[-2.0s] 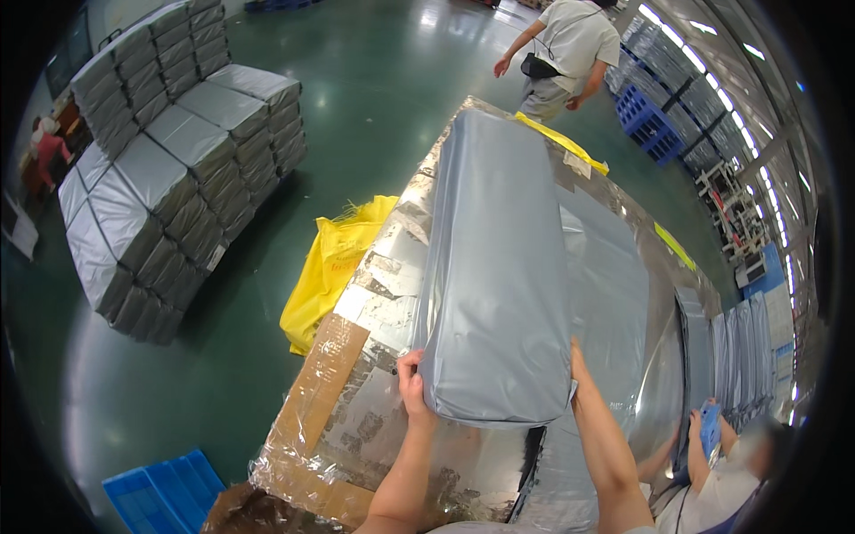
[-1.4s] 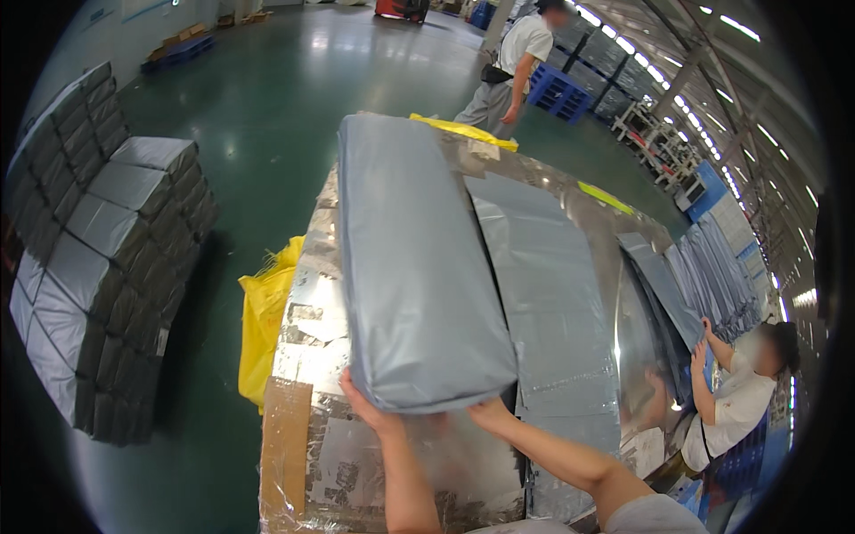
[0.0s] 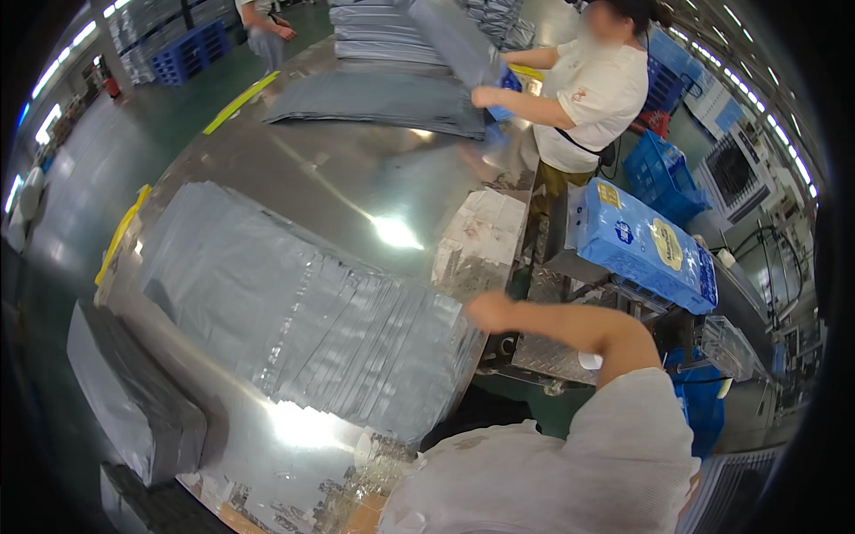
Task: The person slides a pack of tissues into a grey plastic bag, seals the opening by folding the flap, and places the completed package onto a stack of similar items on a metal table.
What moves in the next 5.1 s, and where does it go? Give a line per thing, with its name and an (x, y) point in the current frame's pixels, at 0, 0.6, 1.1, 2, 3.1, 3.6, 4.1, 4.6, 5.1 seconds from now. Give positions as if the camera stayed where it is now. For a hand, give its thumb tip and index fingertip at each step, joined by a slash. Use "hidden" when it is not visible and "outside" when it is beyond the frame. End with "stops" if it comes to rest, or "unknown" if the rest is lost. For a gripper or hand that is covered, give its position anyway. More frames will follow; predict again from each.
blue Manhua tissue pack: (644, 247) (636, 220) (604, 214) (325, 256) (378, 357) (388, 360) (406, 359) (372, 389) (352, 363)
grey plastic mailer bag: hidden hidden hidden hidden hidden hidden hidden (217, 286) (213, 259)
left hand: (376, 514)/(382, 513) (390, 381)/(384, 380) (259, 299)/(233, 297) (397, 325)/(367, 330) (436, 455)/(415, 450) (455, 469)/(453, 466) (442, 475)/(441, 471) (327, 416)/(308, 412) (253, 358)/(240, 352)
right hand: (481, 320)/(480, 319) (583, 248)/(583, 240) (575, 253)/(576, 250) (373, 212)/(383, 204) (472, 381)/(463, 374) (506, 418)/(500, 417) (500, 341)/(490, 339) (364, 321)/(353, 316) (278, 251)/(278, 251)

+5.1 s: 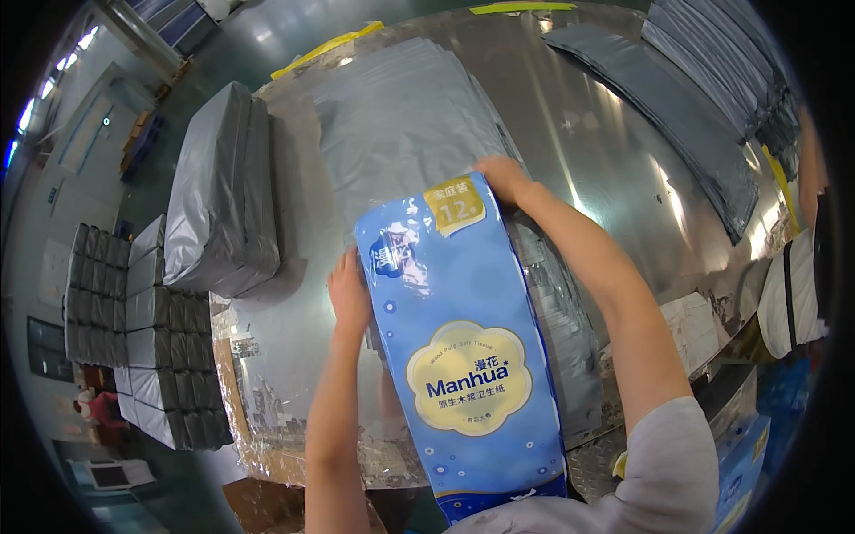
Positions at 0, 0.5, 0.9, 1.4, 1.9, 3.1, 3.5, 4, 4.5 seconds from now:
grey plastic mailer bag: (401, 140) (414, 151) (420, 174) (462, 360) (425, 373) (438, 437) (436, 437) (440, 388) (439, 359)
left hand: (367, 267)/(359, 250) (354, 248)/(341, 233) (378, 308)/(375, 299) (442, 504)/(439, 500) (437, 472)/(435, 480) (527, 485)/(523, 481) (375, 513)/(373, 508) (323, 520)/(322, 520) outside/(282, 530)
right hand: (481, 178)/(481, 177) (501, 201)/(499, 192) (507, 258)/(503, 254) (562, 480)/(563, 470) (494, 446)/(495, 435) (532, 474)/(520, 471) (534, 473)/(537, 447) (555, 430)/(555, 420) (564, 418)/(558, 414)

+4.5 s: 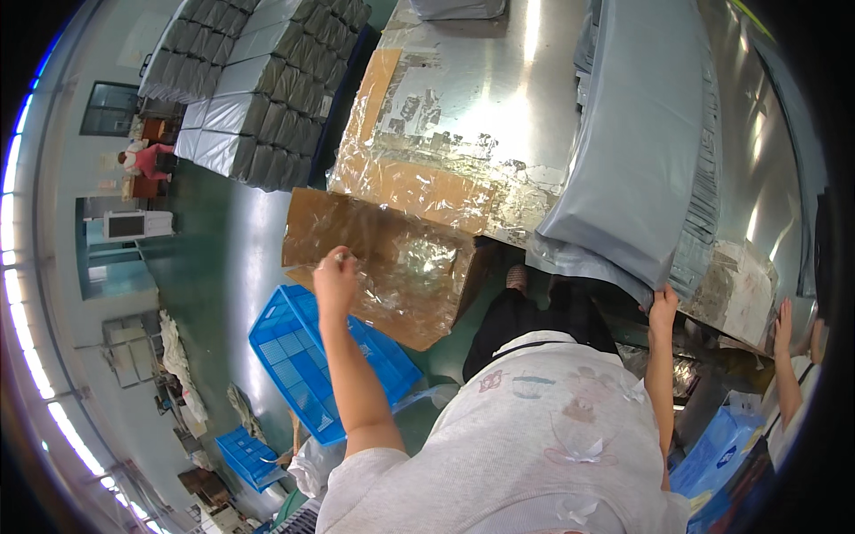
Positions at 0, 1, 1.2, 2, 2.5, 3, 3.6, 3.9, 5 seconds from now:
grey plastic mailer bag: (635, 140) (643, 118) (641, 131) (631, 129) (640, 122) (646, 117) (640, 112) (644, 100) outside
left hand: (349, 261)/(344, 251) (595, 217)/(591, 166) (614, 239)/(640, 186) (476, 209)/(489, 230) (532, 187)/(534, 196) (564, 165)/(565, 168) (565, 163)/(566, 170) (581, 159)/(578, 163) (490, 8)/(520, 10)
right hand: (659, 284)/(653, 279) (649, 290)/(649, 283) (643, 292)/(638, 294) (678, 247)/(672, 262) (675, 242)/(674, 251) (688, 219)/(676, 244) (657, 233)/(668, 223) (685, 198)/(665, 201) (699, 2)/outside

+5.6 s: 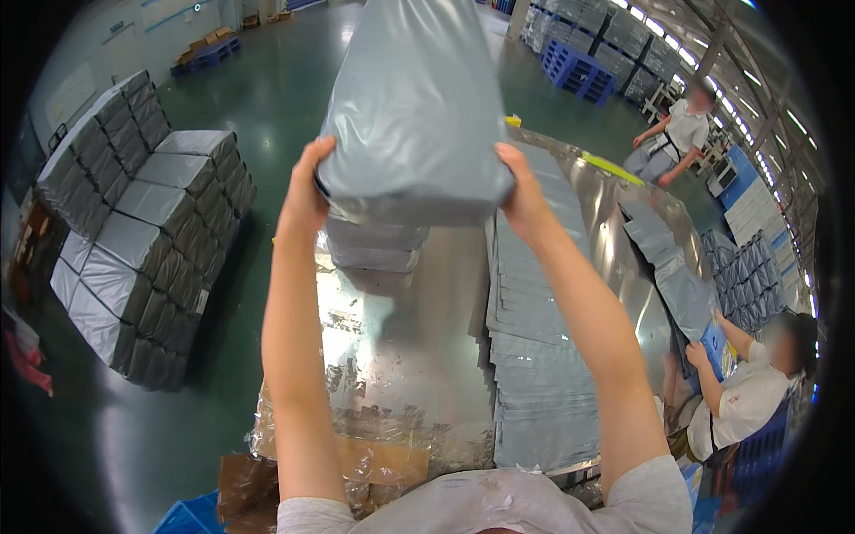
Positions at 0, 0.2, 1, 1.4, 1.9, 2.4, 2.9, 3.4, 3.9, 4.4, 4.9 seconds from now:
grey plastic mailer bag: (414, 113) (378, 135) (398, 133) stops
blue Manhua tissue pack: hidden hidden (681, 524) (682, 529) (674, 532) (680, 516) (697, 437) (620, 370) (580, 349) (552, 340) (528, 360)
left hand: (325, 138)/(339, 138) (333, 154)/(322, 148) (455, 452)/(446, 457) (468, 416)/(457, 423) (546, 455)/(536, 455) (582, 442)/(577, 438) (554, 469)/(548, 466) (546, 469)/(540, 467) (583, 440)/(571, 421) (550, 416)/(523, 392) (521, 446)/(496, 421)
right hand: (504, 145)/(487, 134) (409, 223)/(409, 196) (517, 465)/(514, 458) (648, 467)/(653, 463) (651, 474)/(652, 471) (645, 456)/(643, 458) (674, 361)/(672, 369) (620, 267)/(620, 254) (627, 374)/(614, 376) (588, 391)/(585, 380) (571, 418)/(569, 407)

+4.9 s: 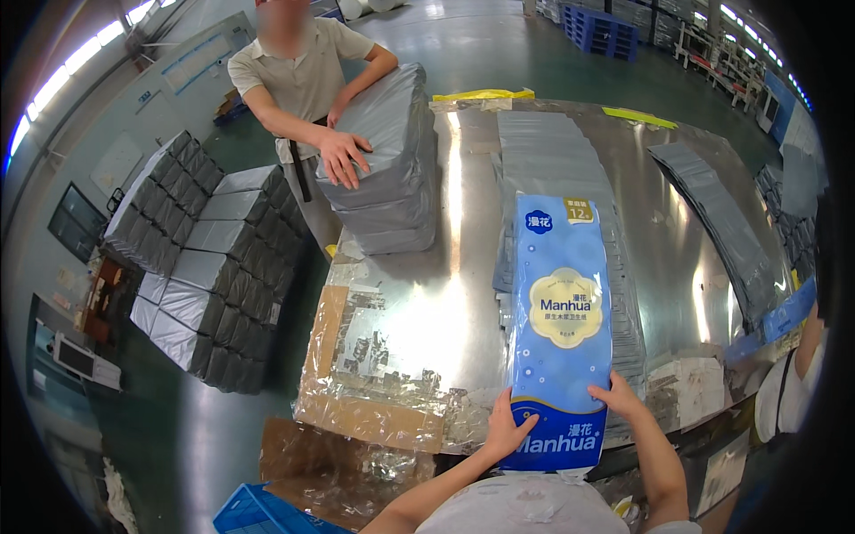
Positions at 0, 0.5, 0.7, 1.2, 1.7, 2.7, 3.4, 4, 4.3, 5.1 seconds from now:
grey plastic mailer bag: hidden (548, 150) (545, 159) (543, 159) (547, 158) (563, 216) (562, 311) (558, 337) (557, 350) (558, 362)
left hand: (534, 415)/(507, 387) (529, 257)/(511, 244) (521, 231)/(517, 223) (517, 197)/(510, 178) (520, 194)/(514, 183) (511, 301)/(514, 292) (509, 434)/(513, 426) (466, 444)/(466, 441) (547, 439)/(543, 432) outside
right hand: (592, 385)/(593, 372) (604, 230)/(603, 220) (599, 219)/(602, 218) (606, 197)/(607, 201) (603, 194)/(604, 194) (605, 322)/(603, 318) (543, 422)/(537, 422) (584, 439)/(584, 439) (569, 443)/(563, 448) (570, 448)/(565, 445)

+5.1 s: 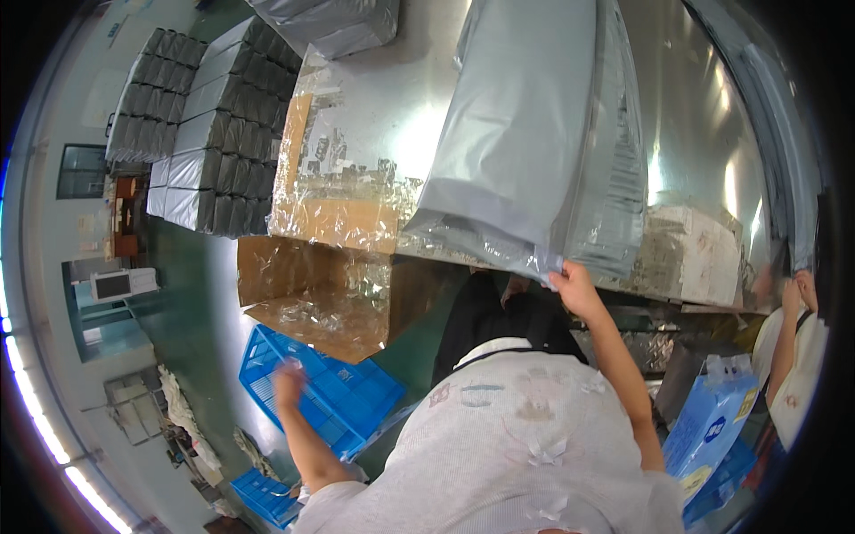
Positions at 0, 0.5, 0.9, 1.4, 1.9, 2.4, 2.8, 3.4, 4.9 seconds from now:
grey plastic mailer bag: (514, 140) (509, 146) (511, 135) (511, 141) (510, 144) (521, 129) (520, 102) (520, 87) (532, 72)
left hand: (308, 387)/(309, 386) (443, 330)/(441, 331) (550, 273)/(551, 266) (552, 275)/(553, 268) (369, 289)/(363, 287) (441, 205)/(402, 164) (487, 196)/(476, 133) (411, 209)/(419, 232) (455, 119)/(472, 127)
right hand: (549, 274)/(545, 270) (553, 272)/(544, 268) (559, 276)/(548, 275) (558, 280)/(545, 277) (558, 284)/(553, 270) (550, 254)/(550, 251) (568, 233)/(558, 236) (589, 210)/(584, 218) (588, 161)/(576, 160)

